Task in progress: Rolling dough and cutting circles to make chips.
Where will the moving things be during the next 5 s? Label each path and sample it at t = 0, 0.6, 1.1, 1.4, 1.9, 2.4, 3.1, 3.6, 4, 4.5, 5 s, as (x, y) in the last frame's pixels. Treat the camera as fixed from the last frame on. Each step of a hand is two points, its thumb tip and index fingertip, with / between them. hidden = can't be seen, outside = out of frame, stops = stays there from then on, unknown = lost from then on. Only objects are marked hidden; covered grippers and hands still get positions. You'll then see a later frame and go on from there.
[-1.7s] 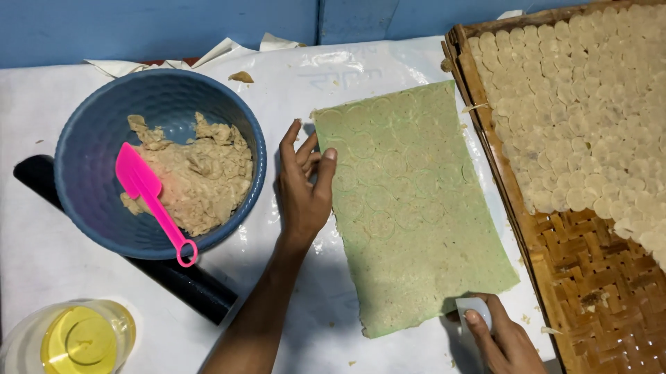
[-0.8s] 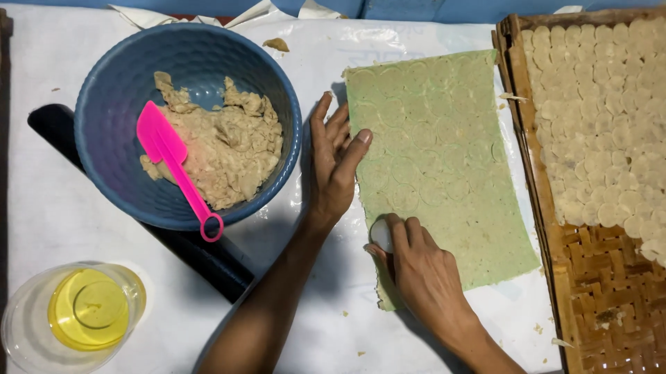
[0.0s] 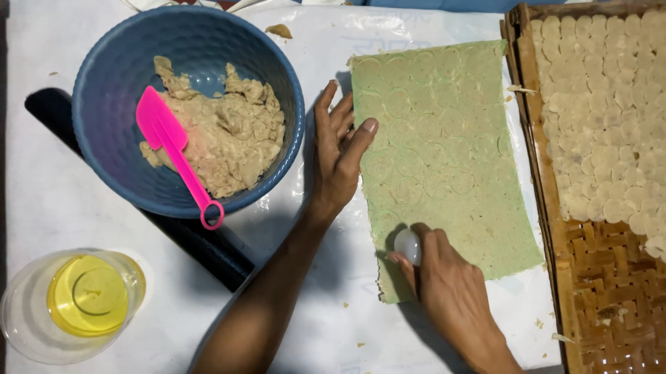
small translucent white round cutter: (407, 246) (385, 253) (414, 219) (411, 211) (431, 220) (416, 239) (448, 214) (439, 208) (473, 203) (465, 204) (465, 206)
left hand: (367, 130)/(336, 82) (367, 131)/(336, 85) (369, 129)/(340, 84) (371, 127)/(341, 81) (375, 124)/(337, 84) (369, 128)/(342, 82) (370, 127)/(344, 82) (378, 122)/(344, 81) stops
right hand: (394, 257)/(422, 227) (374, 260)/(403, 237) (404, 227)/(426, 200) (396, 215)/(423, 202) (421, 226)/(441, 205) (401, 243)/(433, 229) (435, 219)/(460, 197) (427, 215)/(449, 197) (464, 211)/(479, 193) (454, 208)/(473, 196) (455, 212)/(468, 200)

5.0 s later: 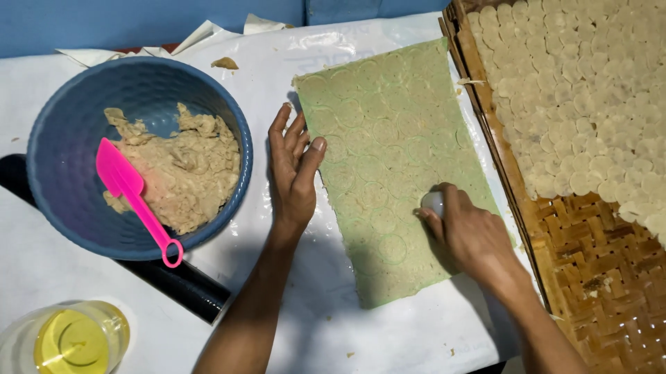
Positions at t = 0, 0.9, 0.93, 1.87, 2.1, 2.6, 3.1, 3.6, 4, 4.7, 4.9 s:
small translucent white round cutter: (434, 205) (456, 196) (456, 195) (491, 199) (476, 187) (468, 182) (423, 247) (408, 239) (436, 233) stops
green sheet with rolled dough: (399, 171) (397, 171) (397, 172) (390, 176) (388, 174) stops
left hand: (321, 141)/(287, 106) (320, 147)/(288, 107) (319, 149)/(287, 107) (295, 135)/(273, 118) (293, 135)/(272, 116) (293, 128)/(271, 116) stops
right hand: (424, 212)/(438, 197) (448, 202)/(466, 190) (448, 202)/(466, 190) (480, 205)/(500, 187) (467, 195)/(486, 174) (456, 189)/(478, 185) (413, 260)/(431, 227) (397, 248)/(415, 223) (425, 242)/(448, 219) (422, 236)/(440, 220) (427, 233)/(440, 224)

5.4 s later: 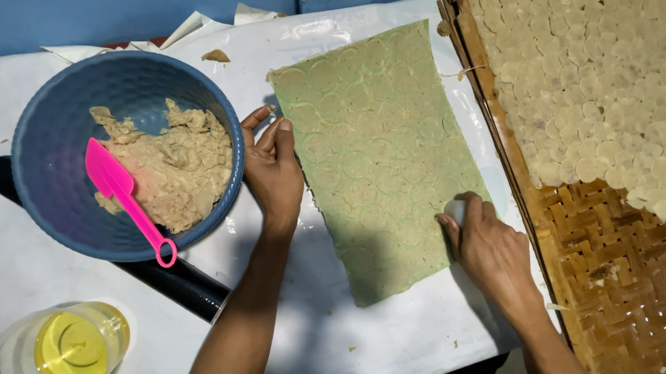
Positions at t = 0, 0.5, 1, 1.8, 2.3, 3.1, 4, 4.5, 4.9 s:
small translucent white round cutter: (456, 212) (487, 210) (484, 202) (472, 257) (371, 252) (372, 251) (383, 240) (419, 234) (412, 229)
green sheet with rolled dough: (379, 161) (381, 164) (380, 161) (382, 147) (372, 128) (367, 128) (371, 131) stops
left hand: (287, 123)/(267, 108) (287, 130)/(269, 112) (288, 129)/(270, 111) (276, 134)/(266, 109) (282, 138)/(263, 99) (287, 136)/(265, 98) stops
right hand: (445, 213)/(463, 202) (481, 217)/(497, 206) (473, 202)/(497, 212) (468, 258)/(472, 247) (369, 268)/(383, 232) (370, 260)/(390, 235) (374, 249)/(401, 224) (412, 245)/(432, 213) (404, 239)/(425, 213)

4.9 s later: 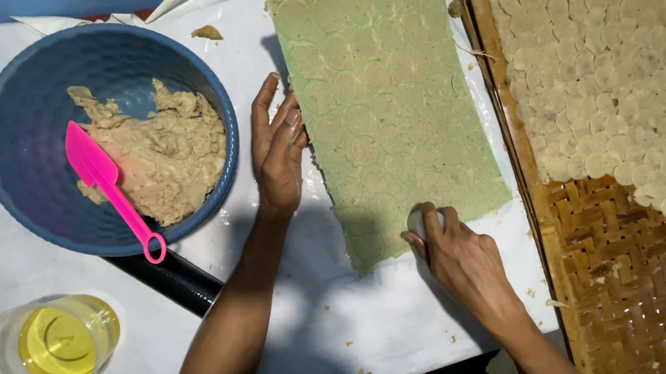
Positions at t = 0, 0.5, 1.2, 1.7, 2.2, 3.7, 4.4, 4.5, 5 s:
small translucent white round cutter: (419, 222) (462, 213) (445, 206) (493, 207) (478, 197) (485, 242) stops
green sheet with rolled dough: (383, 122) (383, 123) (380, 121) (392, 126) (395, 120) (412, 139) (374, 140) stops
small dough scrap: hidden hidden hidden hidden hidden hidden (337, 234) (328, 231) (309, 191)
left hand: (290, 120)/(274, 76) (293, 120)/(275, 77) (300, 113)/(269, 69) (305, 119)/(280, 75) (306, 120)/(283, 73) (293, 128)/(276, 87) (286, 120)/(270, 76) (281, 118)/(270, 75) (276, 98)/(262, 62)
right hand: (409, 232)/(433, 204) (454, 220)/(475, 193) (434, 211)/(456, 194) (484, 216)/(509, 192) (466, 197)/(500, 197) (377, 288)/(368, 265) (342, 238)/(339, 220) (330, 231)/(334, 217) (310, 198)/(318, 191)

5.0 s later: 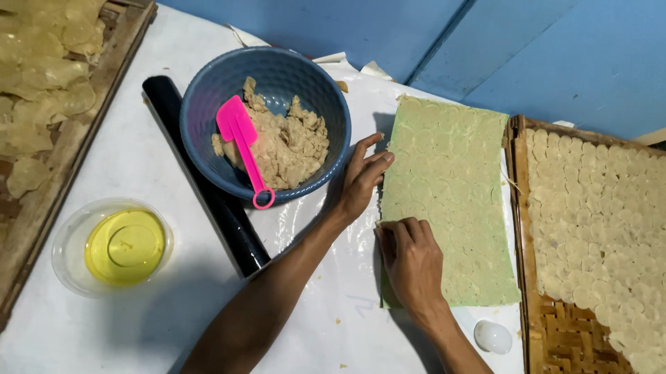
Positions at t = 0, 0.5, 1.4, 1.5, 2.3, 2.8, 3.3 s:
green sheet with rolled dough: (448, 201) (458, 199) (464, 200) (465, 200) (461, 207) stops
small dough scrap: (379, 226) (384, 194) (402, 149) (401, 148) (396, 137) (409, 145) hidden
left hand: (393, 152)/(380, 131) (391, 147)/(388, 137) (391, 144)/(395, 139) (391, 142)/(395, 138) (390, 152)/(389, 130) (389, 147)/(391, 134) (344, 164)/(376, 147)
right hand: (378, 232)/(385, 229) (386, 203)/(391, 202) (406, 153)/(410, 147) (400, 154)/(407, 148) (396, 153)/(399, 141) (409, 149)/(411, 144) (307, 167)/(318, 168)

